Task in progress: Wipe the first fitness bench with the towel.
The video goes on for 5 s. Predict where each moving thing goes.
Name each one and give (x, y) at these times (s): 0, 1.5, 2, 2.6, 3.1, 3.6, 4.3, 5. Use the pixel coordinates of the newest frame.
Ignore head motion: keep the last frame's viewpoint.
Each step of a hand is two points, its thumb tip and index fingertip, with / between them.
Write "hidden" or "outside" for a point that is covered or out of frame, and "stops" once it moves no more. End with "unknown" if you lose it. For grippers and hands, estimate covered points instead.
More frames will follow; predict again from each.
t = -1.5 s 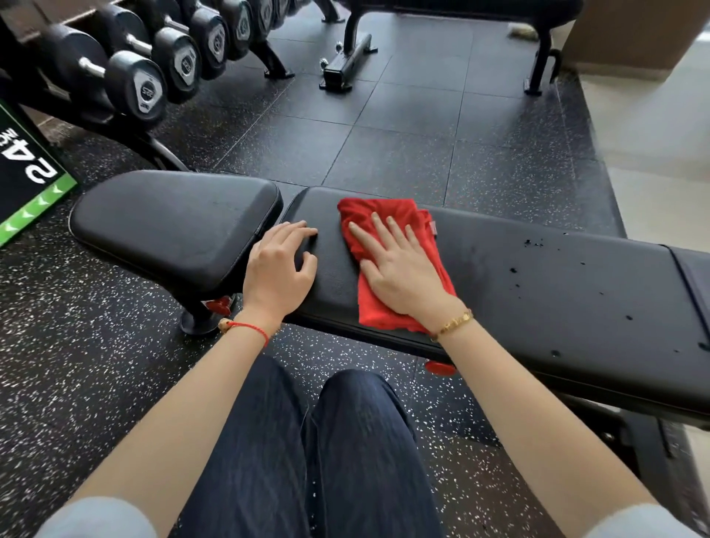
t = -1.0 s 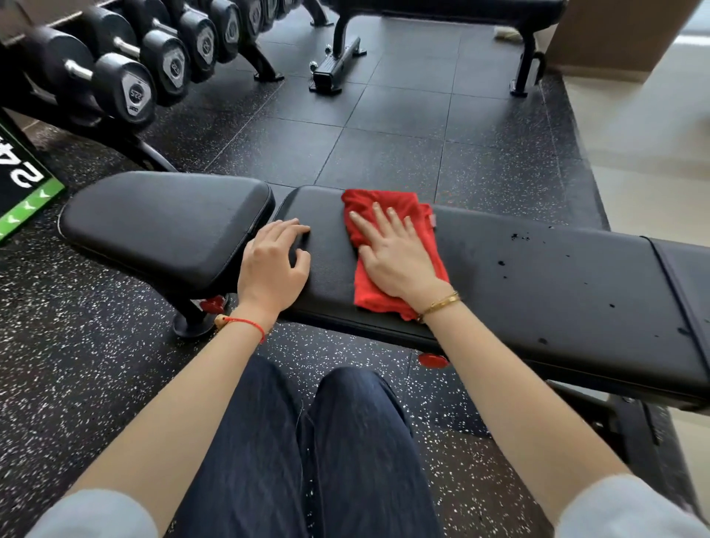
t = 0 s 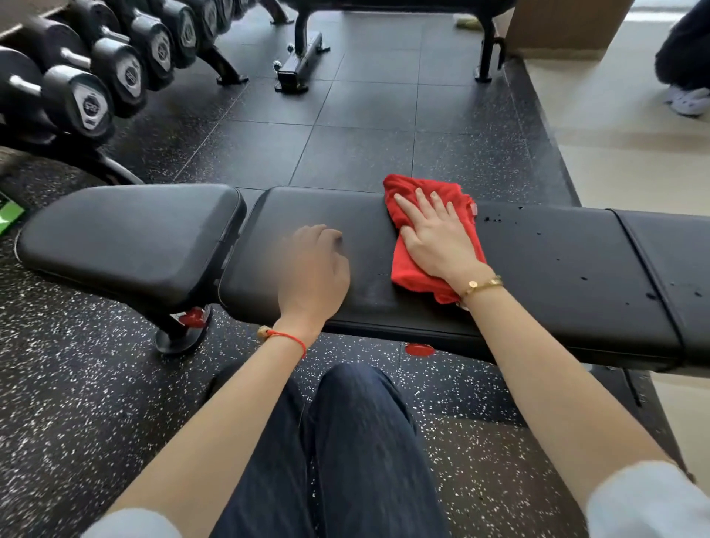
red towel: (434, 237) (424, 269) (461, 238) (511, 234) (502, 279) (437, 267) (525, 279) (540, 253)
left hand: (335, 256)/(336, 238) (334, 257)/(335, 238) (334, 256)/(335, 237) (334, 255)/(336, 237) (332, 255)/(335, 237) (333, 257)/(334, 237) (435, 266)/(442, 241) (456, 267)/(455, 244)
right hand: (405, 225)/(401, 192) (396, 265)/(380, 227) (430, 228)/(426, 194) (484, 219)/(482, 188) (471, 270)/(461, 230) (408, 258)/(398, 218) (499, 260)/(503, 224) (515, 241)/(510, 205)

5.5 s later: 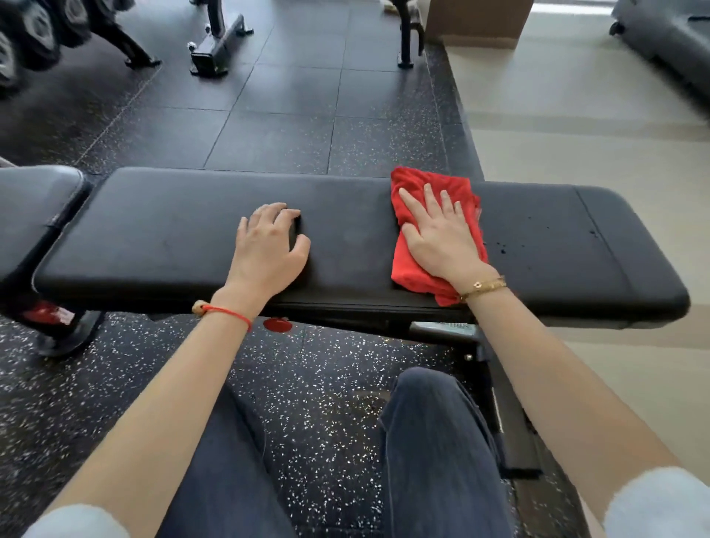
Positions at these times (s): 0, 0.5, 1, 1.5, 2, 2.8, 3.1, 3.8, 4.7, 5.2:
red towel: (437, 234) (420, 217) (425, 225) (425, 251) (383, 239) (426, 264) (468, 256) (523, 235) (508, 265) (522, 224)
left hand: (296, 234)/(293, 211) (311, 238)/(299, 214) (311, 237)/(303, 214) (308, 236)/(302, 211) (307, 237)/(301, 214) (308, 237)/(301, 214) (310, 237)/(311, 220) (404, 245)/(402, 225) stops
right hand: (408, 224)/(406, 188) (394, 209)/(386, 177) (397, 217)/(386, 183) (398, 247)/(380, 211) (355, 239)/(337, 202) (398, 258)/(382, 219) (443, 244)/(435, 206) (500, 220)/(500, 187) (482, 255)/(477, 214) (499, 211)/(497, 179)

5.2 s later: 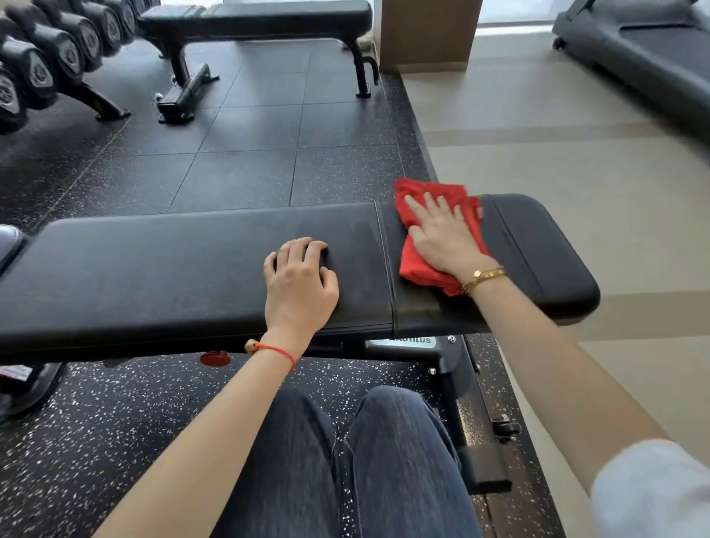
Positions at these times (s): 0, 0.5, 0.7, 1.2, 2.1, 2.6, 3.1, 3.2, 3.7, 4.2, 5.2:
red towel: (440, 235) (475, 235) (416, 257) (447, 243) (524, 272) (497, 235) (519, 240) (497, 233) (542, 262) (487, 271) (454, 233)
left hand: (320, 271)/(321, 249) (321, 271)/(322, 250) (321, 271)/(321, 250) (322, 272)/(322, 251) (369, 261)/(364, 242) stops
right hand: (415, 225)/(412, 195) (447, 224)/(449, 194) (387, 248)/(381, 214) (421, 228)/(426, 200) (497, 250)/(511, 221) (460, 227)/(457, 196) (490, 231)/(479, 200) (470, 225)/(461, 195) (517, 251)/(507, 216) (459, 267)/(438, 237) (423, 226)/(414, 198)

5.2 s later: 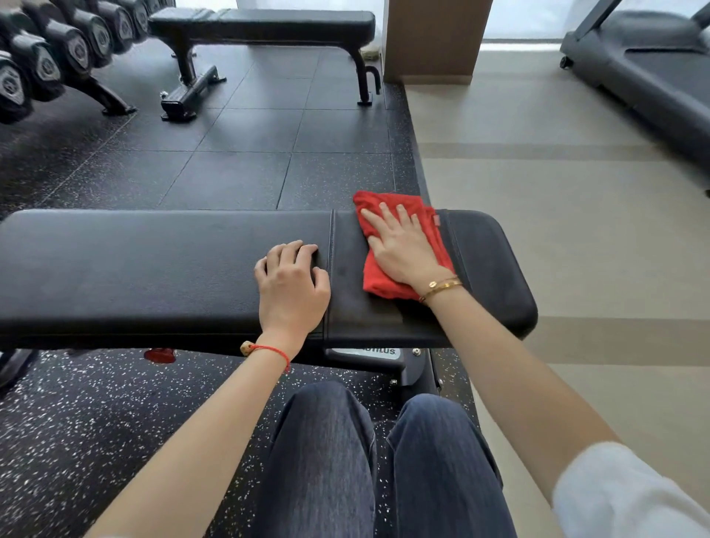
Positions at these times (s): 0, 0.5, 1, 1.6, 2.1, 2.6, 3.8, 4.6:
red towel: (403, 245) (479, 267) (474, 282) (398, 284) (317, 280) (306, 254) (418, 248) (481, 257)
left hand: (313, 269)/(310, 249) (313, 271)/(310, 248) (314, 271)/(311, 250) (296, 270)/(296, 246) (224, 275)/(217, 255) (226, 275)/(218, 254) (263, 269)/(259, 251) (344, 267)/(341, 249)
right hand: (371, 237)/(366, 208) (453, 251)/(448, 222) (444, 268)/(433, 236) (370, 275)/(357, 242) (285, 279)/(268, 248) (271, 252)/(261, 222) (392, 237)/(391, 210) (458, 246)/(452, 213)

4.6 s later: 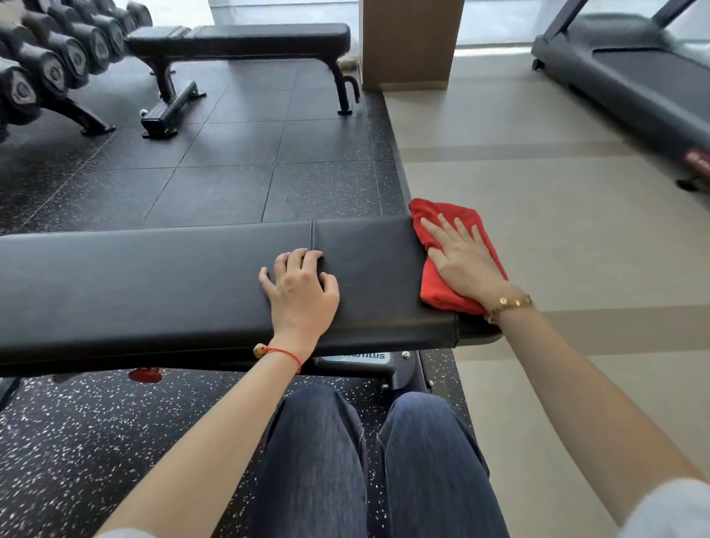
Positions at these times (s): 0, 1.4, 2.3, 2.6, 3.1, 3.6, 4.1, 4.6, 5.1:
red towel: (457, 257) (396, 283) (450, 247) (395, 247) (363, 288) (338, 285) (345, 294) (340, 295) (334, 292)
left hand: (323, 275)/(320, 257) (320, 278)/(318, 258) (257, 282)/(253, 261) (249, 286)/(246, 267) (245, 287)/(243, 266) (245, 286)/(243, 266) (254, 288)/(257, 272) stops
right hand: (434, 248)/(427, 217) (372, 276)/(356, 243) (428, 231)/(423, 205) (365, 238)/(356, 212) (340, 282)/(324, 248) (305, 281)/(292, 248) (351, 282)/(375, 243) (348, 285)/(358, 266) (348, 272)/(352, 255)

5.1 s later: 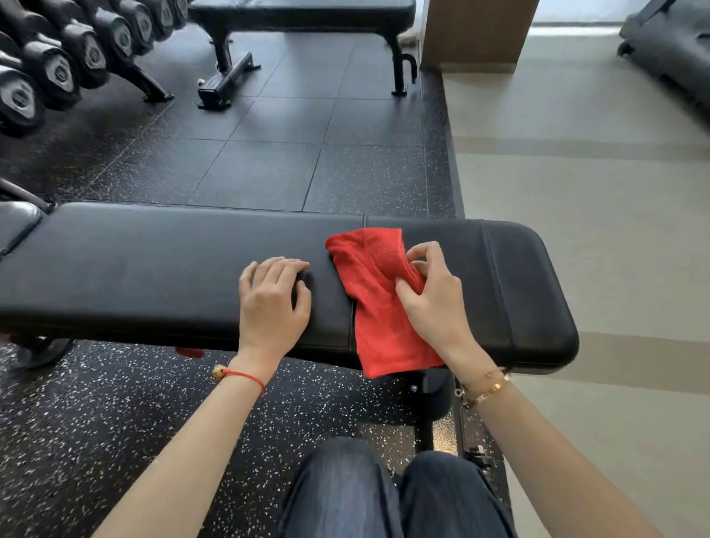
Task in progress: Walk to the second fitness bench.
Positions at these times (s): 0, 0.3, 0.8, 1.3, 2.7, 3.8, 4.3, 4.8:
red towel: (384, 301) (407, 292) hidden hidden outside outside outside outside
right hand: (401, 282)/(409, 264) (409, 273)/(425, 252) unknown

